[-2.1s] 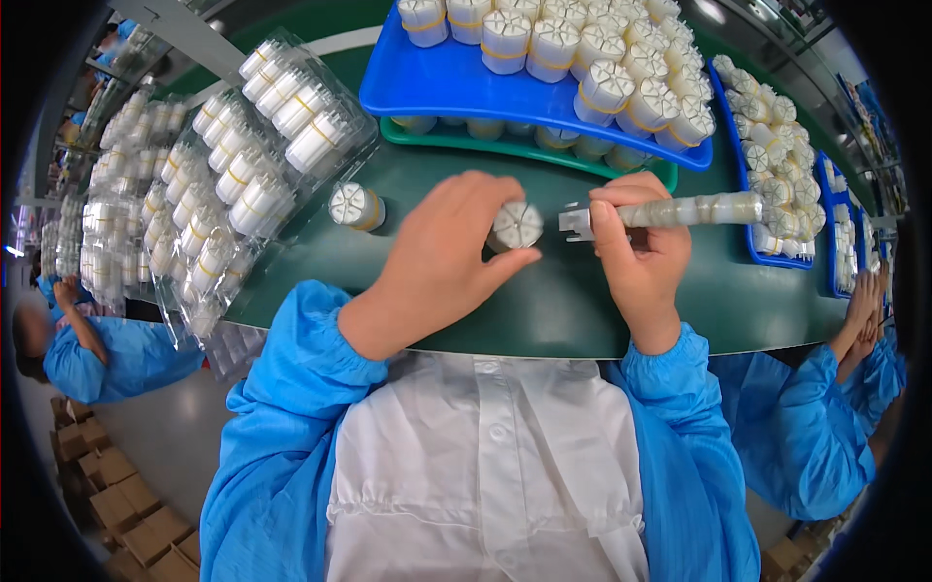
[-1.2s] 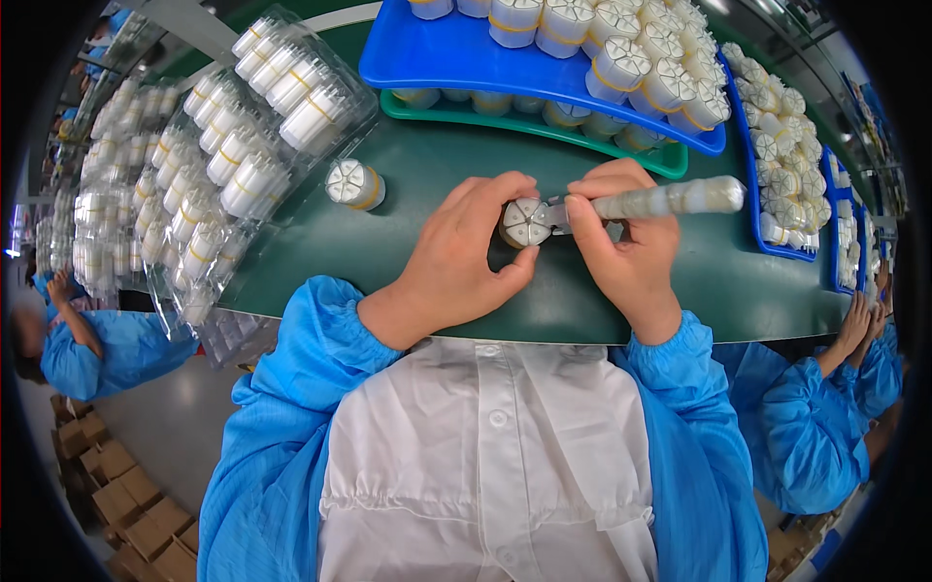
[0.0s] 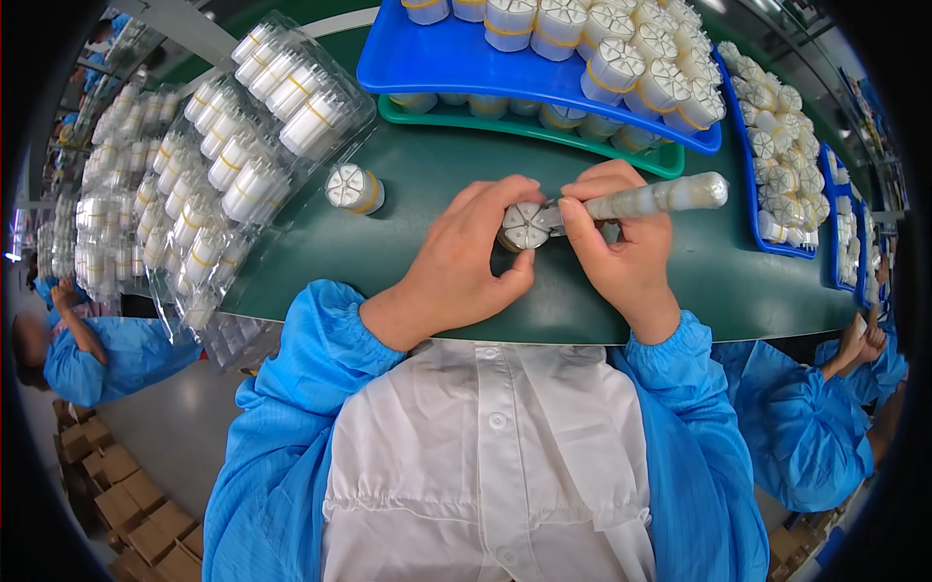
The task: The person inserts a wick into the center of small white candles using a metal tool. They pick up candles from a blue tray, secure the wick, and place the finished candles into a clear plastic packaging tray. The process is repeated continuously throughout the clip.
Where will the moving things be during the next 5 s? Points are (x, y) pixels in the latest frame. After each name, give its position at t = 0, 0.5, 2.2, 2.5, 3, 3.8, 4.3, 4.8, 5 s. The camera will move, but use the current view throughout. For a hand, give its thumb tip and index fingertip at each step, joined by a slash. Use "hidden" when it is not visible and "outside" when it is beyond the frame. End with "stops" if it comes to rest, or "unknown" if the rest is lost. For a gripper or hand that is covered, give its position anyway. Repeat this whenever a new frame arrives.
metal wick tool with wrapped handle: (635, 202) (636, 198) (620, 225) (619, 225) (594, 218) (497, 216) stops
white candle with yellow band: (524, 227) (526, 229) (216, 247) (216, 247) (216, 247) (216, 247) (233, 243) (212, 234) (198, 252)
white candle with yellow band: (354, 189) (354, 189) (158, 267) (163, 269) (195, 296) (195, 296) (210, 291) (194, 295) (188, 319)
clear plastic tray of candles: (239, 154) (239, 154) (239, 154) (239, 154) (239, 154) (233, 165) (249, 166) (237, 159) (219, 175)
left hand: (527, 253)/(534, 183) (533, 261)/(536, 185) (164, 262)/(146, 249) (164, 256)/(153, 251) (150, 288)/(167, 293) (163, 283)/(180, 284) (166, 282)/(178, 289) (143, 294)/(145, 269) (135, 318)/(131, 287)
right hand: (561, 205)/(567, 195) (564, 205)/(571, 194) (563, 221)/(565, 213) (563, 221)/(566, 212) (548, 231)/(556, 226) (337, 53)/(346, 42) (320, 47)/(341, 46) (305, 10)/(318, 8) (278, 8)/outside

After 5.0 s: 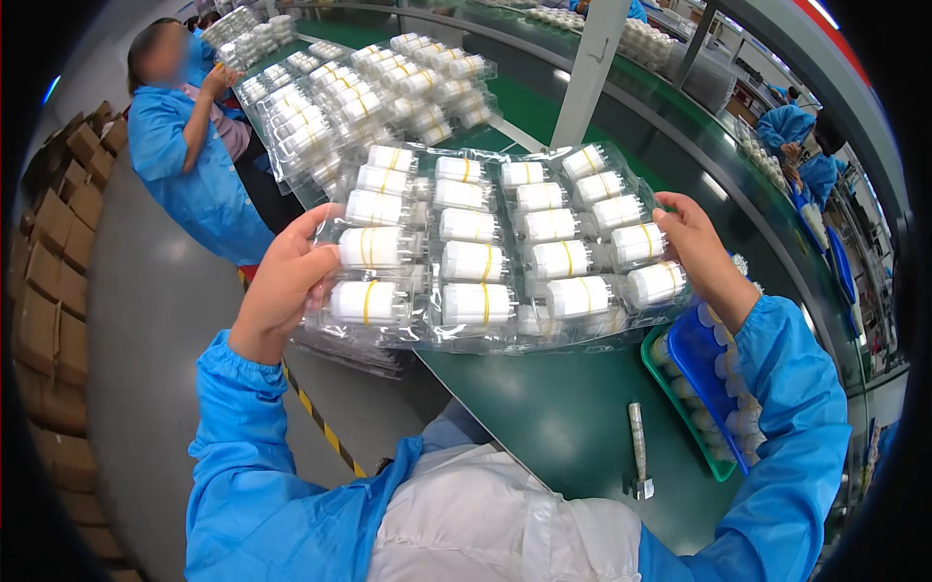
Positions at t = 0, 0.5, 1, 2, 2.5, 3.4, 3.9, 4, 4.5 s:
metal wick tool with wrapped handle: (639, 451) (639, 451) (639, 451) (639, 451) (641, 442) (623, 428) stops
white candle with yellow band: (478, 303) (378, 197) (335, 102) hidden hidden hidden hidden hidden hidden
white candle with yellow band: (366, 301) (264, 225) (263, 136) hidden hidden hidden hidden hidden hidden
clear plastic tray of candles: (502, 244) (408, 133) (359, 71) (357, 91) stops
left hand: (338, 250)/(348, 213) (231, 171)/(245, 140) (245, 108)/(254, 91) (211, 219)/(221, 223) (323, 371)/(323, 370) unknown
right hand: (655, 210)/(652, 199) (582, 88)/(582, 85) (461, 23)/(475, 20) (571, 197)/(581, 194) (630, 466)/(639, 434) (615, 425)/(624, 406) (619, 421)/(627, 402) stops

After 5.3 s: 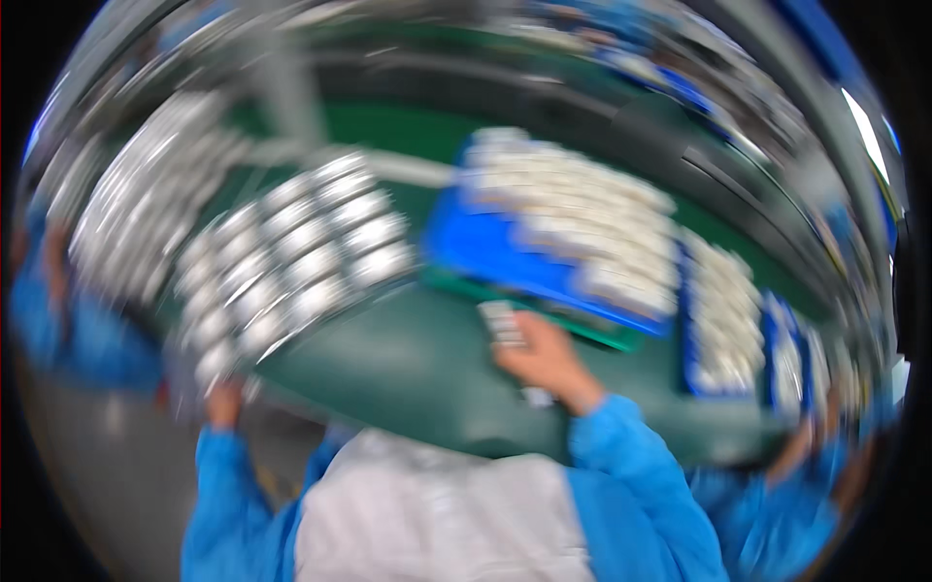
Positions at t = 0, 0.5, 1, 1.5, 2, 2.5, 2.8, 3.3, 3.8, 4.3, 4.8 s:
metal wick tool with wrapped handle: (515, 352) (524, 345) (523, 350) (523, 355) (522, 353) (520, 355) (533, 352) (588, 335) (578, 354) stops
clear plastic packaging tray: hidden (206, 387) (167, 300) (285, 296) (273, 258) (279, 263) stops
white candle with yellow band: (596, 277) (596, 277) (596, 277) (596, 277) (596, 277) (596, 277) (596, 277) (596, 277) (596, 277) (566, 295) (533, 315)
left hand: (237, 387)/(235, 389) (194, 446)/(179, 436) (274, 363)/(217, 318) (343, 411)/(300, 335) (294, 373)/(303, 323) (286, 328)/(304, 291) (443, 360)/(454, 347) (525, 323)/(542, 308) (541, 313)/(553, 303) (598, 284)/(609, 253) (526, 331)/(549, 294)
right hand: (496, 353)/(502, 334) (514, 331)/(511, 321) (508, 342)/(507, 330) (507, 348)/(509, 337) (506, 348)/(507, 338) (505, 349)/(507, 338) (510, 347)/(522, 343) (559, 333)/(575, 332) (539, 363)/(561, 355) (531, 363)/(539, 356) (535, 368)/(541, 358)

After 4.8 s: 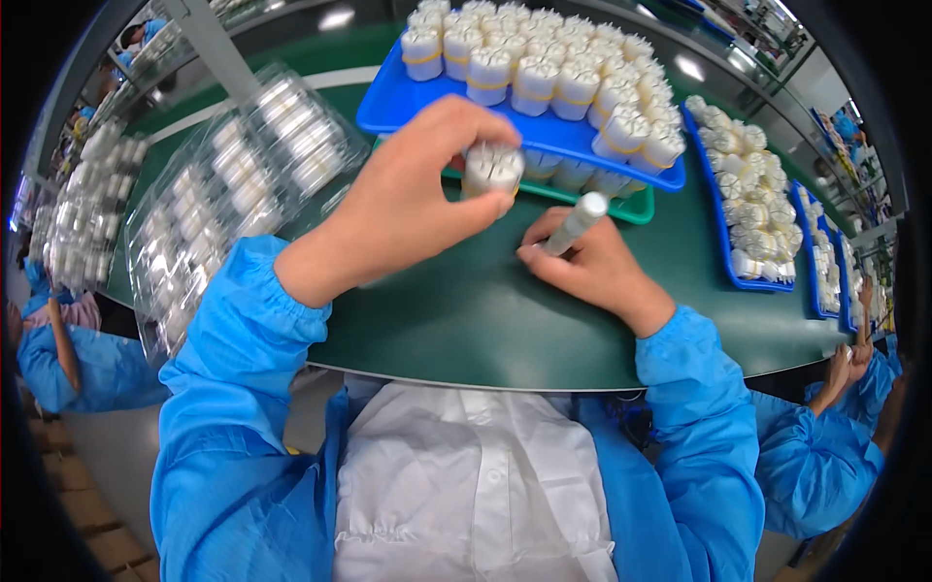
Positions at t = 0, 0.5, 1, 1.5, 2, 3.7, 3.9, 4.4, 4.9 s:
metal wick tool with wrapped handle: (568, 233) (607, 186) (584, 198) (592, 195) (602, 193) (609, 207) (594, 213) (567, 230) (617, 193)
white candle with yellow band: (492, 172) (477, 229) (484, 241) (489, 240) (491, 239) (315, 122) (313, 155) (308, 154) (304, 154)
white candle with yellow band: (422, 54) (422, 54) (422, 54) (422, 54) (422, 54) (422, 54) (422, 54) (416, 55) (481, 188)
left hand: (492, 200)/(510, 142) (492, 259)/(487, 187) (496, 269)/(495, 210) (493, 271)/(500, 197) (498, 268)/(501, 196) (346, 160)/(336, 102) (320, 156)/(313, 116) (418, 54)/(401, 21) (489, 206)/(490, 148)
right hand: (523, 259)/(530, 248) (530, 190)/(535, 199) (509, 207)/(521, 211) (522, 204)/(531, 212) (526, 201)/(535, 212) (542, 206)/(549, 215) (525, 218)/(535, 225) (511, 242)/(522, 241) (548, 194)/(552, 204)

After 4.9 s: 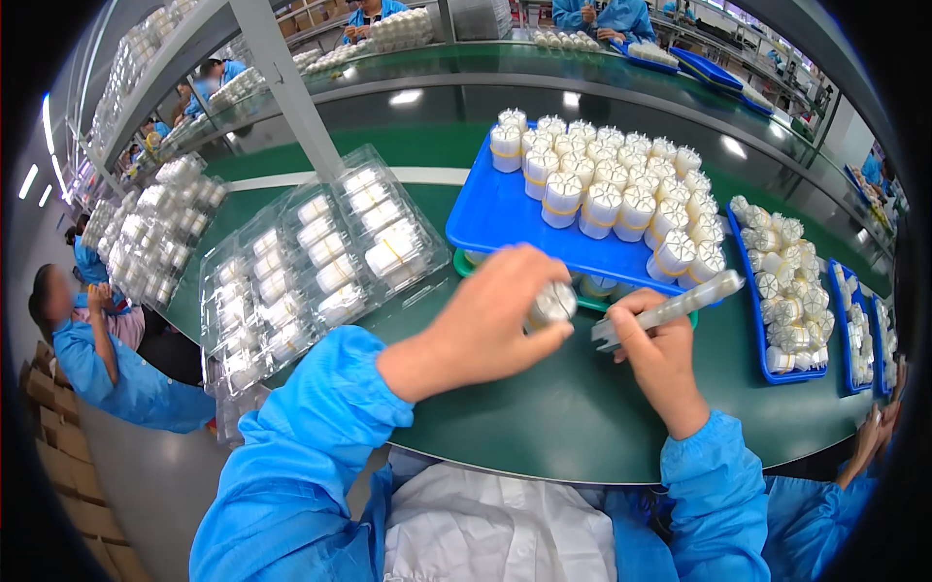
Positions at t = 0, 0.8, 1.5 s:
metal wick tool with wrapped handle: (666, 311) (655, 332) (670, 320)
white candle with yellow band: (550, 306) (563, 355) (563, 354)
left hand: (556, 323)/(562, 273) (568, 381)/(573, 329) (560, 371)/(575, 325)
right hand: (607, 313)/(609, 320) (589, 334)/(595, 340) (601, 324)/(606, 331)

